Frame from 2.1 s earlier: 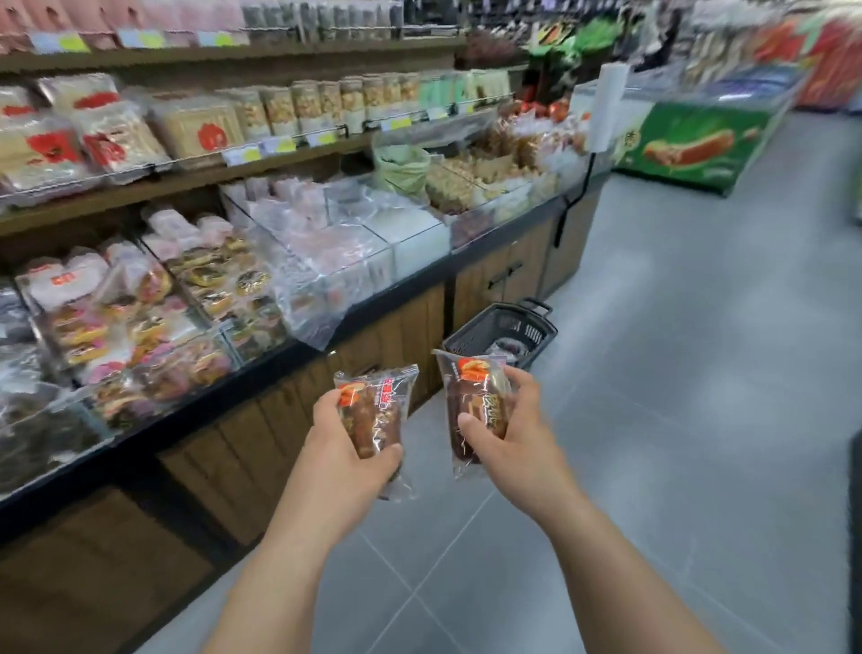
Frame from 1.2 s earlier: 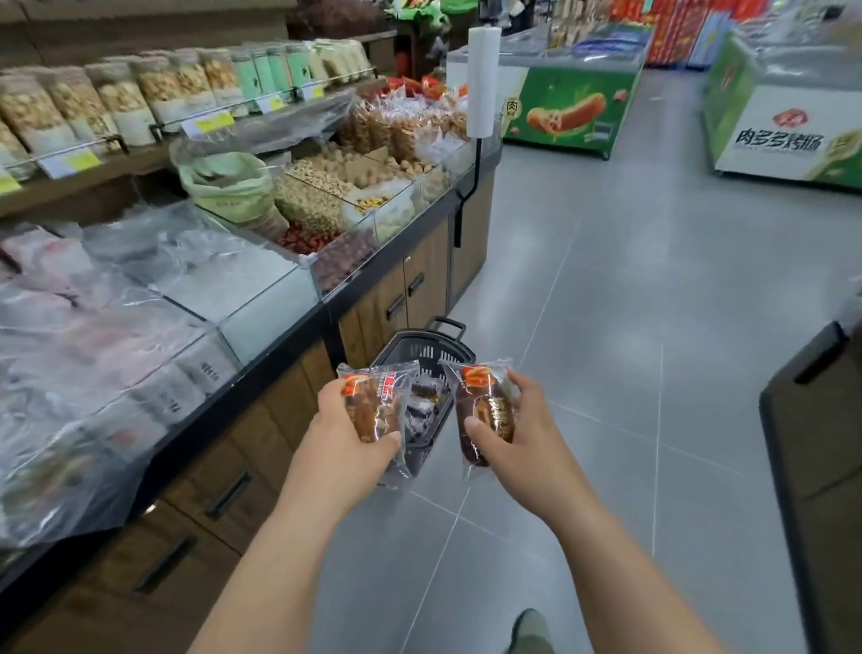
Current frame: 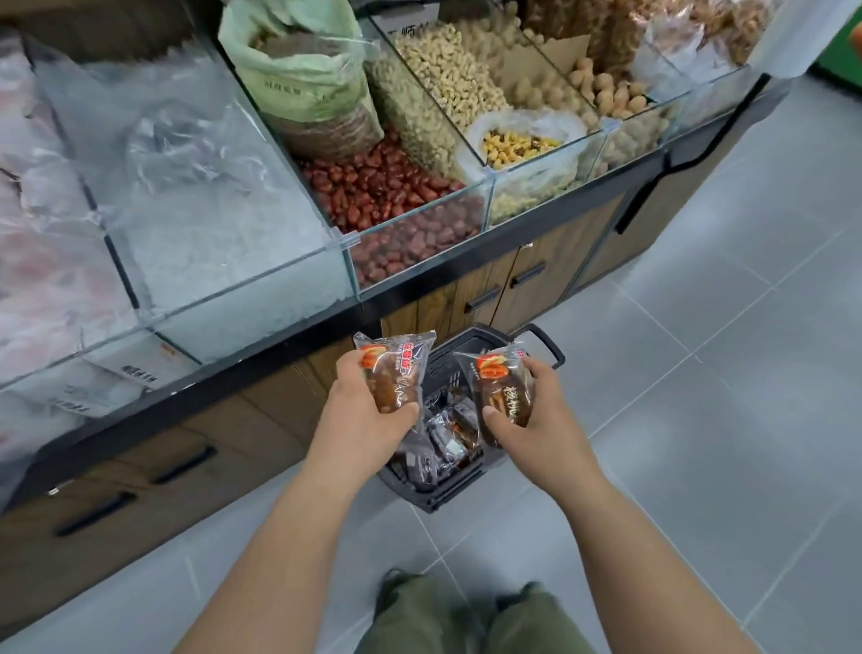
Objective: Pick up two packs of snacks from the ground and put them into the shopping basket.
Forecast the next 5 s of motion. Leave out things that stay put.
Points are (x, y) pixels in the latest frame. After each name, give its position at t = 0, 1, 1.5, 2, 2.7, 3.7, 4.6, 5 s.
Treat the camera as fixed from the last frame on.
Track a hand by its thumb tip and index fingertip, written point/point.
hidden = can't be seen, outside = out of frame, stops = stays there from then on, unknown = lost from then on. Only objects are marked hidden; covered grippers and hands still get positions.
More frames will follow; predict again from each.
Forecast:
brown snack pack with orange print: (395, 378) (418, 441) (429, 455) (429, 455) (429, 455) hidden hidden hidden
brown snack pack with orange print: (502, 391) (458, 425) (461, 433) (461, 433) (461, 433) hidden hidden hidden
left hand: (415, 402)/(372, 347) (431, 449)/(397, 437) (417, 410)/(399, 398) (422, 319)/(422, 323) (72, 529)/(108, 529) unknown
right hand: (483, 406)/(517, 352) (451, 437)/(461, 407) (453, 406)/(461, 379) (457, 326)/(450, 308) (264, 394)/(221, 305) unknown

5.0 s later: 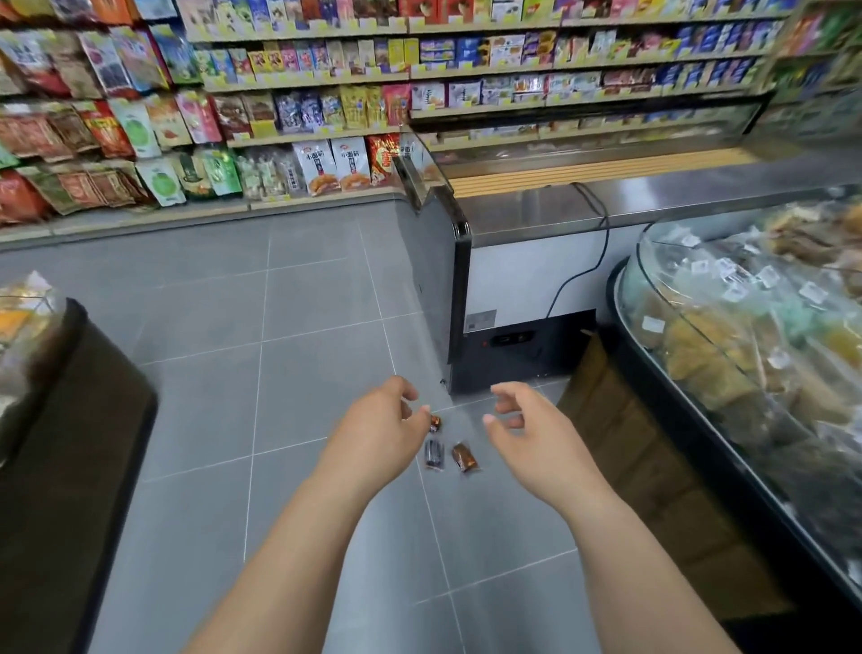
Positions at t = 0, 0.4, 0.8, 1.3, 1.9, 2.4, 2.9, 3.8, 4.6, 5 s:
dark snack pack with white text: (434, 453) (434, 453) (434, 453) (434, 453) (434, 453) (434, 453) (430, 448) (392, 279) (462, 161) (495, 168)
brown snack pack with green sticker: (463, 457) (463, 457) (463, 457) (463, 457) (463, 457) (463, 457) (457, 450) (432, 264) (532, 152) (568, 186)
left hand: (425, 398)/(415, 392) (449, 298)/(436, 290) (453, 268)/(443, 270) (424, 303)/(419, 301) (427, 408)/(419, 394) (440, 455)/(435, 439) (435, 456)/(430, 438) (402, 286)/(384, 251) (468, 176)/(461, 128) (497, 191)/(503, 135)
right hand: (485, 411)/(487, 382) (492, 306)/(490, 288) (486, 266)/(481, 253) (460, 308)/(462, 299) (448, 404)/(455, 389) (453, 459)/(460, 442) (451, 457)/(458, 438) (421, 276)/(435, 249) (514, 174)/(548, 130) (535, 197)/(586, 155)

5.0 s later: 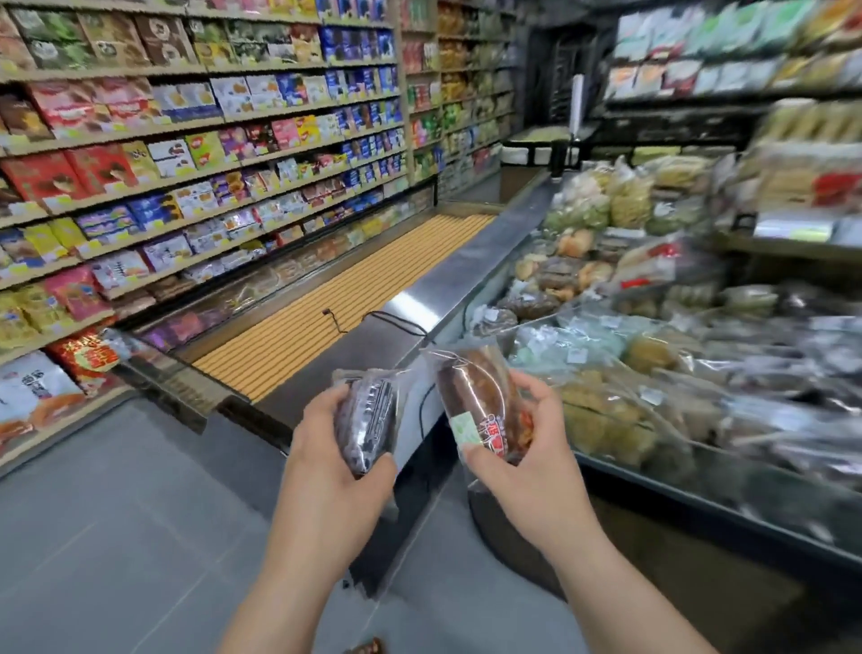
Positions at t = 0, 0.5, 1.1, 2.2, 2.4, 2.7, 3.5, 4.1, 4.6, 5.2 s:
dark snack pack with white text: (366, 425) (745, 563) hidden hidden hidden hidden hidden hidden hidden hidden
brown snack pack with green sticker: (483, 405) outside hidden hidden hidden hidden hidden hidden hidden hidden
left hand: (394, 460)/(359, 385) (714, 597)/(709, 474) unknown
right hand: (461, 447)/(501, 372) outside unknown

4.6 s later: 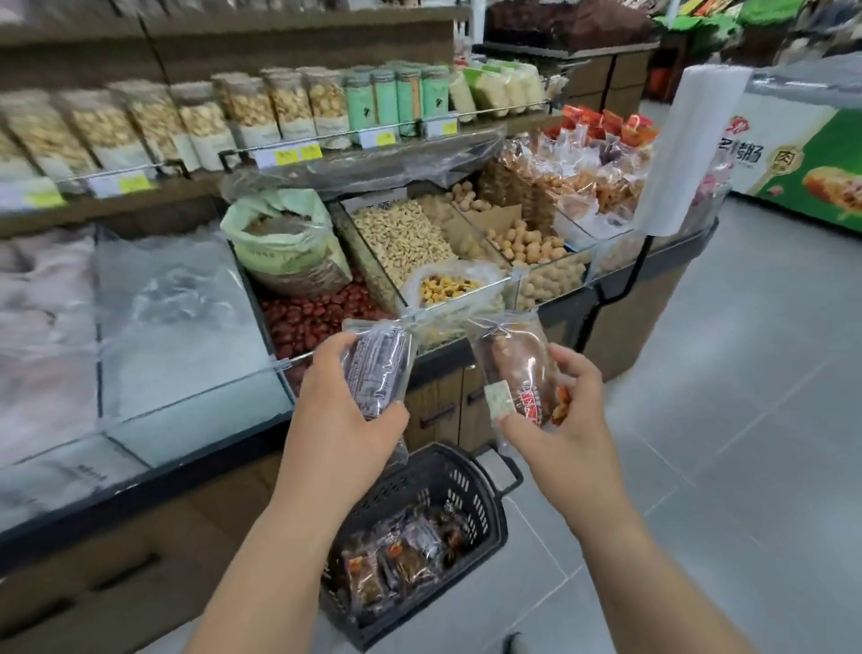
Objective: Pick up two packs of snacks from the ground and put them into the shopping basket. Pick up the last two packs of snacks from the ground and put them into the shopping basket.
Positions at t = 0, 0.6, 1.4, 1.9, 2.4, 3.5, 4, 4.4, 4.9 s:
dark snack pack with white text: (377, 369) (377, 349) (372, 504) (393, 547) (393, 554) (393, 554) hidden hidden hidden
brown snack pack with green sticker: (519, 373) (449, 333) (418, 494) (430, 534) hidden hidden hidden hidden hidden
left hand: (401, 396)/(362, 329) (389, 384)/(340, 345) (388, 518)/(354, 500) (410, 555)/(378, 546) (352, 446)/(357, 442) (214, 402)/(229, 401) unknown
right hand: (496, 413)/(542, 348) (447, 366)/(457, 310) (417, 518)/(419, 485) (420, 553)/(434, 521) (388, 440)/(384, 426) (309, 358)/(290, 347) outside unknown

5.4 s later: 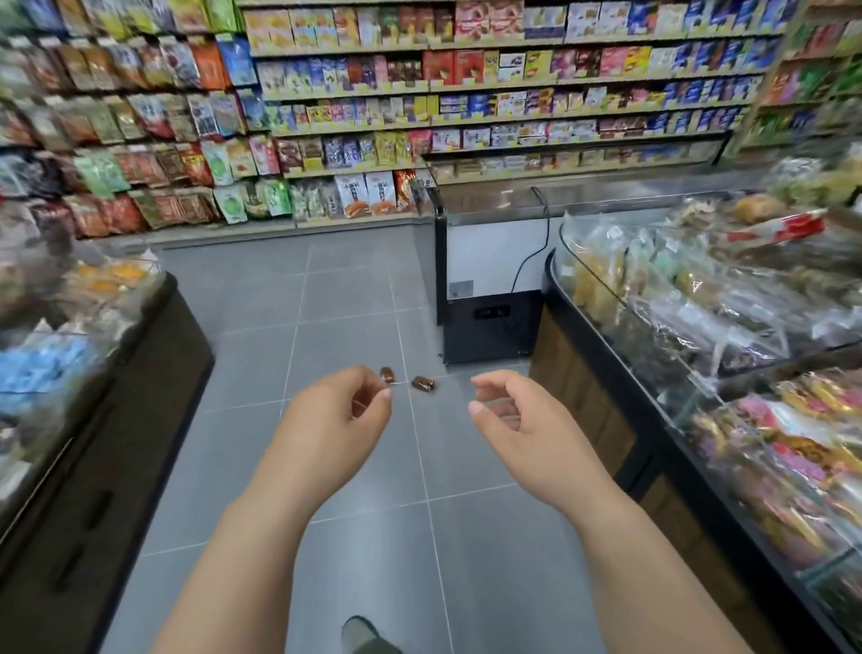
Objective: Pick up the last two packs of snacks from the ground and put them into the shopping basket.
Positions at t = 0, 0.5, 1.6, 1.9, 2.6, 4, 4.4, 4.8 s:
brown snack pack with gold lettering: (387, 375) (387, 375) (387, 375) (387, 375) (387, 375) (364, 285) (351, 201) (356, 157)
dark brown snack pack: (424, 384) (424, 384) (424, 384) (424, 384) (424, 384) (387, 290) (380, 204) (385, 156)
left hand: (385, 389)/(390, 399) (341, 253)/(343, 258) (361, 202)/(362, 203) (348, 207)/(350, 207) (377, 310)/(377, 309) (371, 291)/(359, 280) (355, 208)/(342, 195) (359, 170)/(352, 148)
right hand: (470, 401)/(467, 381) (400, 260)/(399, 251) (385, 205)/(385, 203) (371, 209)/(374, 207) (393, 310)/(404, 301) (381, 289)/(393, 285) (374, 204)/(385, 197) (379, 155)/(393, 147)

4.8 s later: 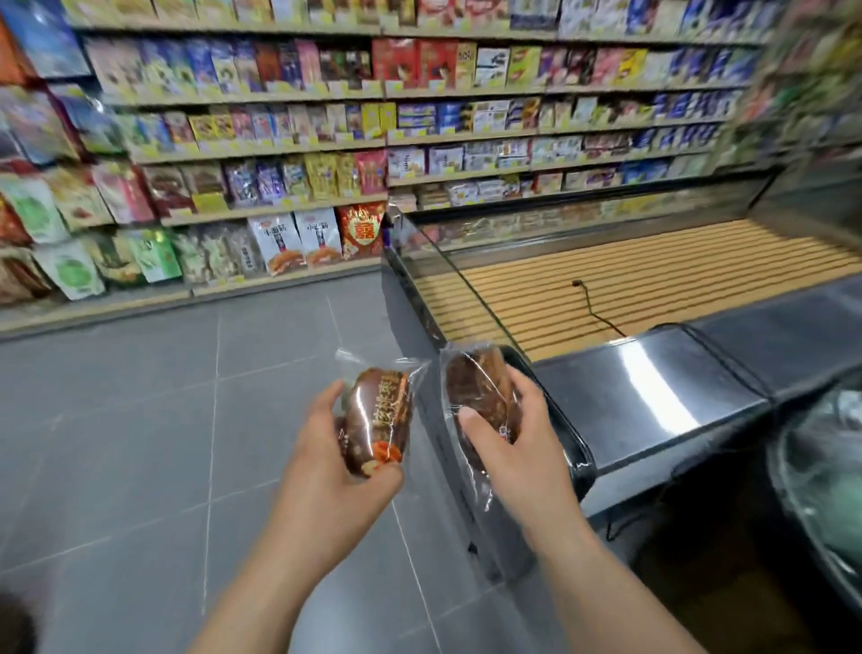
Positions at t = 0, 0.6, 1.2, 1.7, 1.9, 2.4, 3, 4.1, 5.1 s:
brown snack pack with gold lettering: (377, 418) (701, 649) hidden hidden hidden hidden hidden hidden hidden
dark brown snack pack: (482, 405) outside hidden hidden hidden hidden hidden hidden hidden
left hand: (395, 465)/(356, 380) outside/(736, 592) unknown
right hand: (461, 407)/(495, 359) outside unknown

